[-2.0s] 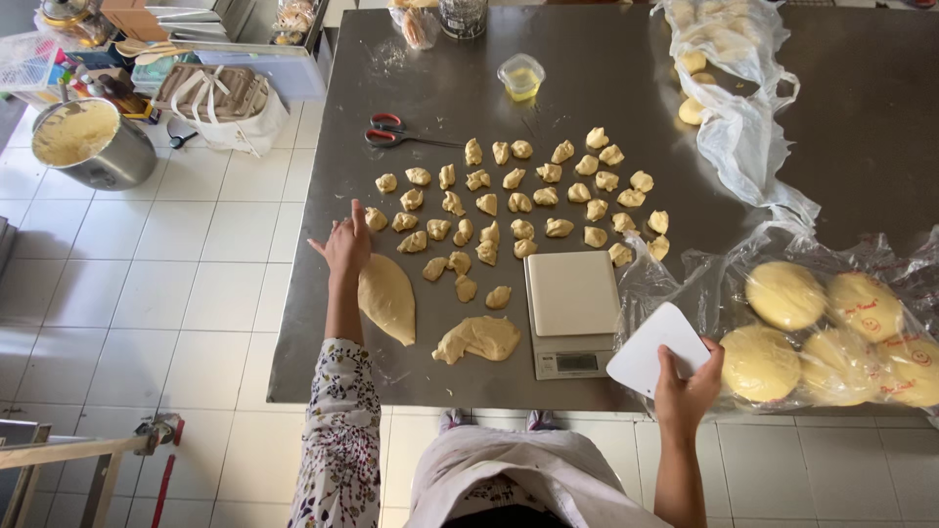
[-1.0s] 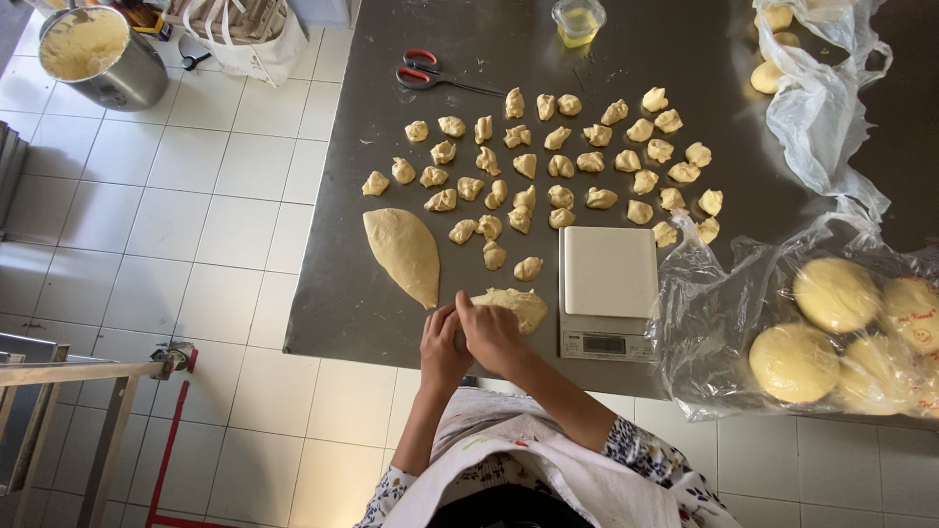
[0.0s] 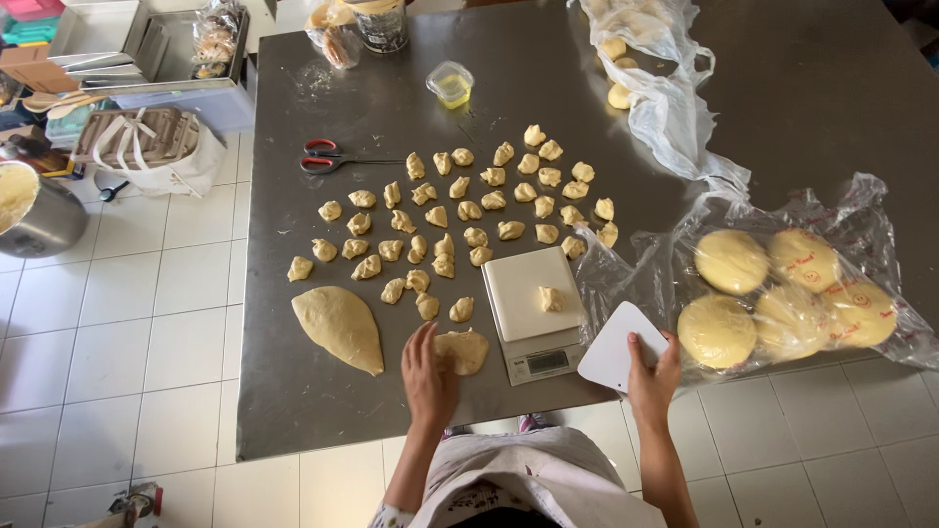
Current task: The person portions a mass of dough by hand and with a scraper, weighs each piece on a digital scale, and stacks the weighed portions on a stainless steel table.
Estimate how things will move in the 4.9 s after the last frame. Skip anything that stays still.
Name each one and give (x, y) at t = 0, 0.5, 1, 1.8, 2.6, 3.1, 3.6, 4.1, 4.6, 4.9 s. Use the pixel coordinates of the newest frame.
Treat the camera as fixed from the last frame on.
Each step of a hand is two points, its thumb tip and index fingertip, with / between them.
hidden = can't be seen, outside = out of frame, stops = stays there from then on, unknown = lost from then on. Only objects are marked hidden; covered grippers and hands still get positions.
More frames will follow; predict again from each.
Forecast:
white plastic dough scraper: (622, 346) (554, 328) (605, 309) (553, 306) (587, 310) (621, 324) (646, 331) (602, 319) (610, 326) (611, 330)
small dough piece: (549, 299) (549, 299) (549, 299) (549, 299) (549, 299) (549, 299) (549, 299) (544, 293) (326, 246) (303, 211)
left hand: (448, 355)/(433, 326) (424, 366)/(420, 349) (421, 364)/(414, 354) (534, 293)/(535, 283) (434, 339)/(429, 335) (435, 370)/(424, 350) (499, 318)/(490, 303) (544, 307)/(543, 278) (372, 247)/(361, 244) (317, 236)/(304, 234)
right hand: (631, 334)/(649, 329) (560, 317)/(574, 310) (616, 297)/(634, 293) (555, 289)/(567, 275) (590, 297)/(607, 283) (629, 310)/(645, 304) (656, 318)/(674, 313) (606, 308)/(619, 300) (615, 313)/(631, 305) (618, 317)/(634, 308)

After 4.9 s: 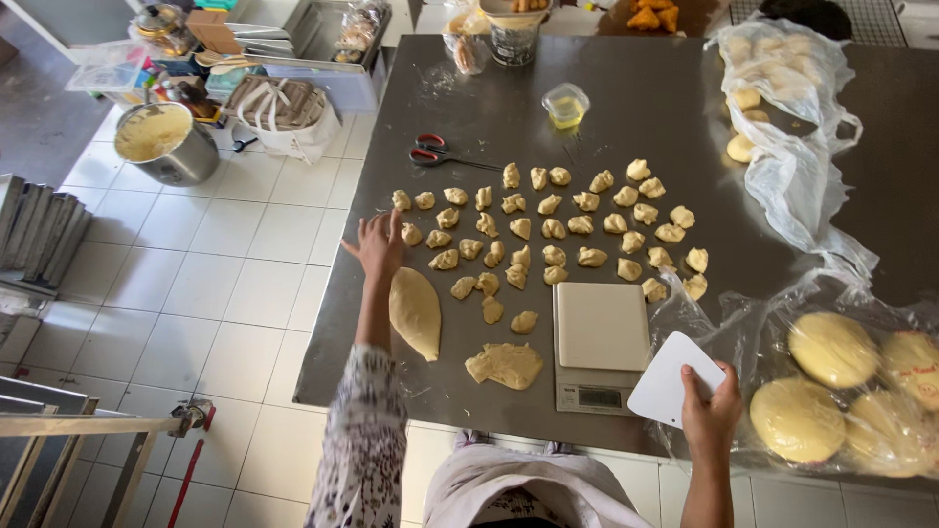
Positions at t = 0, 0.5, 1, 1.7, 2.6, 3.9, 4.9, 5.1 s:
white plastic dough scraper: (673, 380) (503, 374) (475, 324) (725, 405) (708, 374) (613, 332) (675, 361) (683, 364)
flat irregular dough mass: (505, 364) (472, 354) (515, 356) stops
small dough piece: hidden hidden (456, 355) (607, 314) stops
left hand: (398, 215)/(386, 210) (474, 370)/(470, 344) (471, 362)/(462, 345) (516, 350)/(495, 320) (482, 353)/(477, 348) (598, 323)/(599, 314) (495, 364)/(489, 347) (491, 351)/(479, 334)
right hand: (686, 368)/(705, 364) (506, 365)/(511, 346) (476, 328)/(484, 314) (745, 398)/(769, 401) (728, 367)/(749, 369) (617, 323)/(629, 306) (684, 348)/(706, 345) (695, 353)/(716, 350)

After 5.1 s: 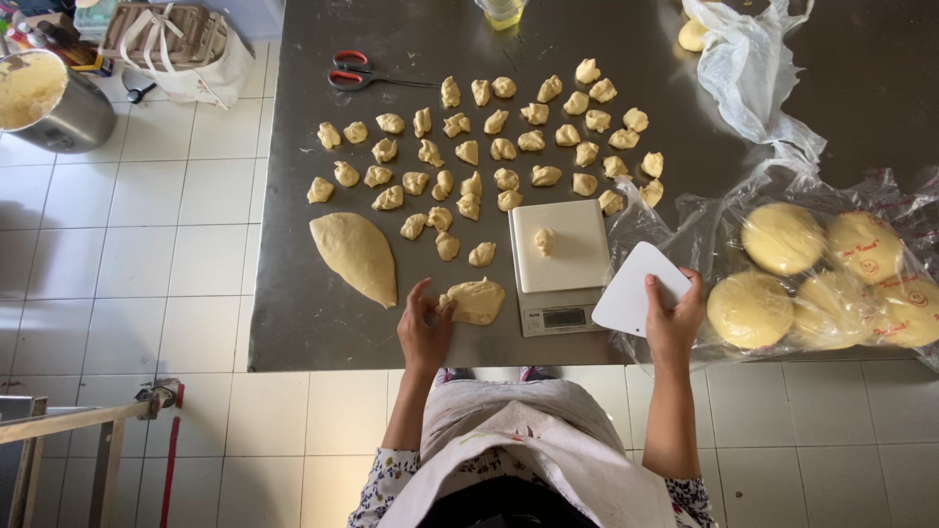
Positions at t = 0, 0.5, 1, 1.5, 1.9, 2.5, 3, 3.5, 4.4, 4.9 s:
white plastic dough scraper: (640, 290) (662, 299) (643, 288) (570, 282) (437, 299) (593, 276) (662, 298) (650, 287) (502, 307) (460, 308)
flat irregular dough mass: (474, 301) (474, 301) (474, 301) (474, 301) (464, 293) (456, 308) (456, 308) (514, 303) (466, 290) (478, 293)
small dough piece: (544, 242) (544, 242) (539, 243) (422, 264) stops
small dough piece: hidden hidden hidden hidden hidden (506, 259) (562, 244) stops
left hand: (451, 305)/(437, 289) (445, 296)/(435, 287) (536, 250)/(534, 230) (428, 291)/(412, 265) (432, 312)/(426, 300) (508, 290)/(494, 244) (462, 312)/(453, 276) (509, 325)/(513, 308) (452, 301)/(446, 292) (447, 307)/(443, 302)
right hand: (649, 278)/(669, 272) (675, 285)/(696, 283) (654, 278)/(676, 273) (576, 270)/(593, 259) (441, 311)/(446, 294) (607, 266)/(627, 258) (680, 289)/(700, 285) (668, 278)/(685, 272) (505, 296)/(514, 284) (463, 303)/(464, 284)

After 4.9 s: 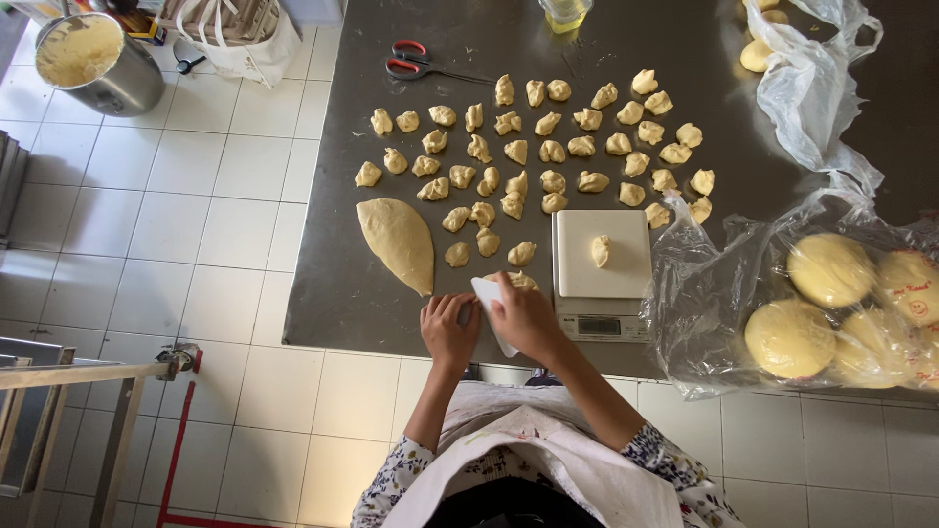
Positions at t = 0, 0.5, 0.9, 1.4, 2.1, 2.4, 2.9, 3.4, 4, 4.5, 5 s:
white plastic dough scraper: (490, 305) (519, 311) (713, 330) (776, 343) (593, 291) (500, 300) (483, 296) (709, 321) (682, 295) (693, 303) (707, 311)
flat irregular dough mass: (521, 283) (521, 283) (521, 283) (521, 283) (514, 291) (480, 296) (486, 295) (492, 294) (526, 297) (510, 292) (510, 292)
small dough piece: (600, 251) (600, 251) (670, 216) (746, 178) (738, 209) stops
small dough piece: hidden hidden hidden hidden hidden hidden (461, 300) (593, 260) stops
left hand: (477, 303)/(473, 297) (490, 310)/(481, 301) (619, 274)/(614, 254) (738, 143)/(756, 170) (489, 298)/(483, 277) (485, 299)/(477, 285) (470, 307)/(457, 288) (565, 278)/(548, 236) (515, 304)/(510, 286) (493, 295)/(476, 278) (599, 274)/(601, 250)
right hand: (494, 300)/(495, 281) (521, 298)/(529, 279) (726, 320)/(750, 315) (798, 335)/(819, 335) (598, 282)/(608, 271) (500, 291)/(507, 274) (485, 286)/(489, 262) (728, 310)/(746, 306) (696, 285)/(714, 279) (708, 293)/(727, 289) (722, 302)/(743, 300)

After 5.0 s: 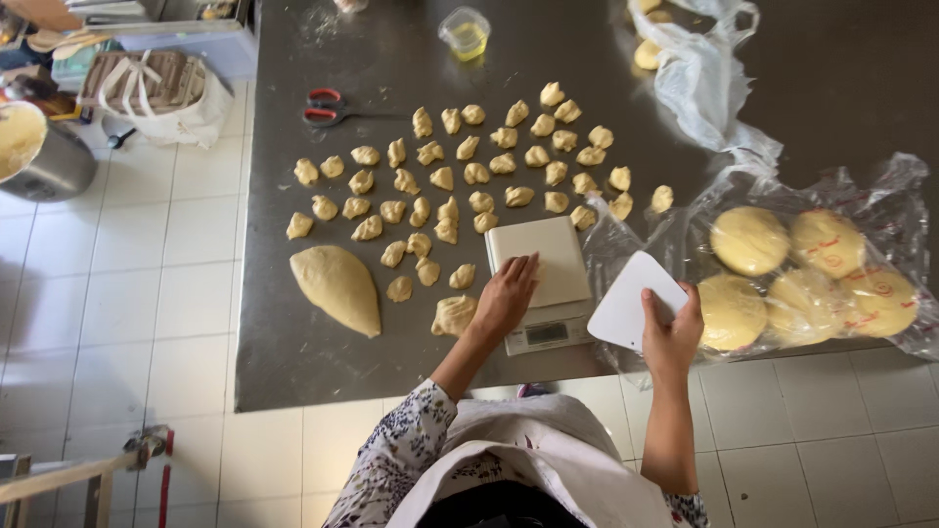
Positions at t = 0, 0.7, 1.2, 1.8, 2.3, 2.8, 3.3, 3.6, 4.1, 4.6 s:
white plastic dough scraper: (635, 302) (741, 340) (504, 311) (434, 301) (431, 333) (400, 324) (646, 311) (634, 312) (614, 294) (597, 293)
flat irregular dough mass: (453, 314) (453, 314) (458, 317) (431, 332) (464, 309) stops
small dough piece: (534, 270) (649, 167) stops
small dough piece: hidden hidden hidden hidden hidden (405, 347) (518, 267) stops
small dough piece: hidden hidden hidden hidden (409, 335) (416, 337) (423, 339) (423, 339) (437, 325) (442, 327)
left hand: (533, 282)/(531, 258) (629, 184)/(631, 167) (442, 317)/(435, 292) (440, 336)/(432, 325) (408, 353)/(399, 329) (406, 356)/(393, 339) (506, 326)/(492, 270) (430, 341)/(416, 312) (434, 338)/(430, 328) (437, 339)/(432, 326)
right hand: (646, 291)/(666, 286) (759, 332)/(777, 332) (505, 300)/(513, 284) (442, 308)/(440, 286) (432, 324)/(434, 306) (411, 330)/(410, 309) (659, 297)/(679, 293) (648, 301)/(668, 296) (625, 282)/(643, 273) (606, 281)/(623, 274)

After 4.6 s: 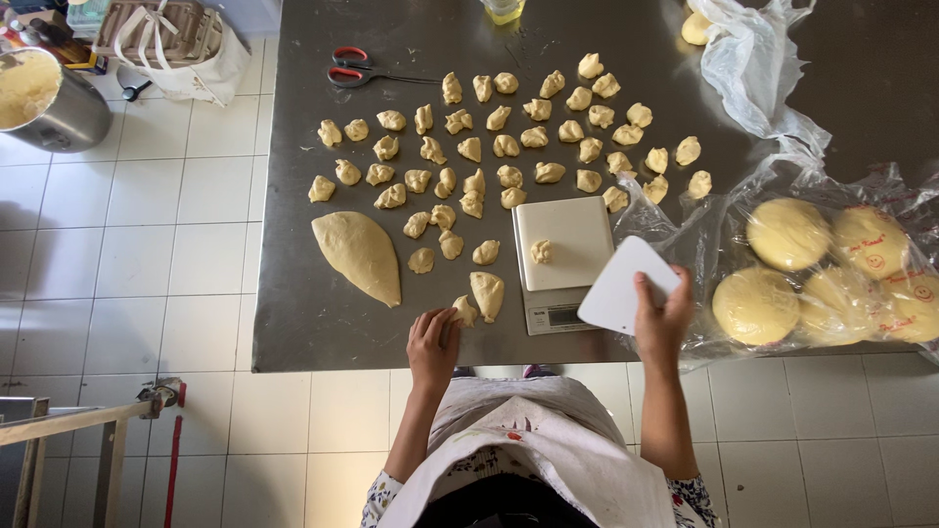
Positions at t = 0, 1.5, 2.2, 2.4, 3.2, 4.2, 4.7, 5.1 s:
white plastic dough scraper: (627, 286) (667, 303) (658, 294) (670, 301) (799, 333) (513, 299) (439, 303) (521, 280)
small dough piece: (541, 251) (541, 251) (541, 251) (541, 251) (676, 141) (667, 125) stops
small dough piece: (464, 311) (456, 313) (459, 316) (461, 315) hidden (456, 309) (434, 325) (447, 275)
left hand: (457, 322)/(452, 309) (464, 302)/(453, 273) (449, 317)/(450, 306) (454, 308)/(446, 293) (690, 131)/(683, 139) (459, 320)/(449, 291) (441, 326)/(429, 311) (438, 306)/(418, 257)
right hand: (638, 274)/(656, 268) (681, 291)/(705, 286) (668, 280)/(687, 276) (682, 288)/(702, 285) (822, 326)/(843, 327) (515, 289)/(522, 269) (447, 318)/(448, 303) (525, 269)/(538, 254)

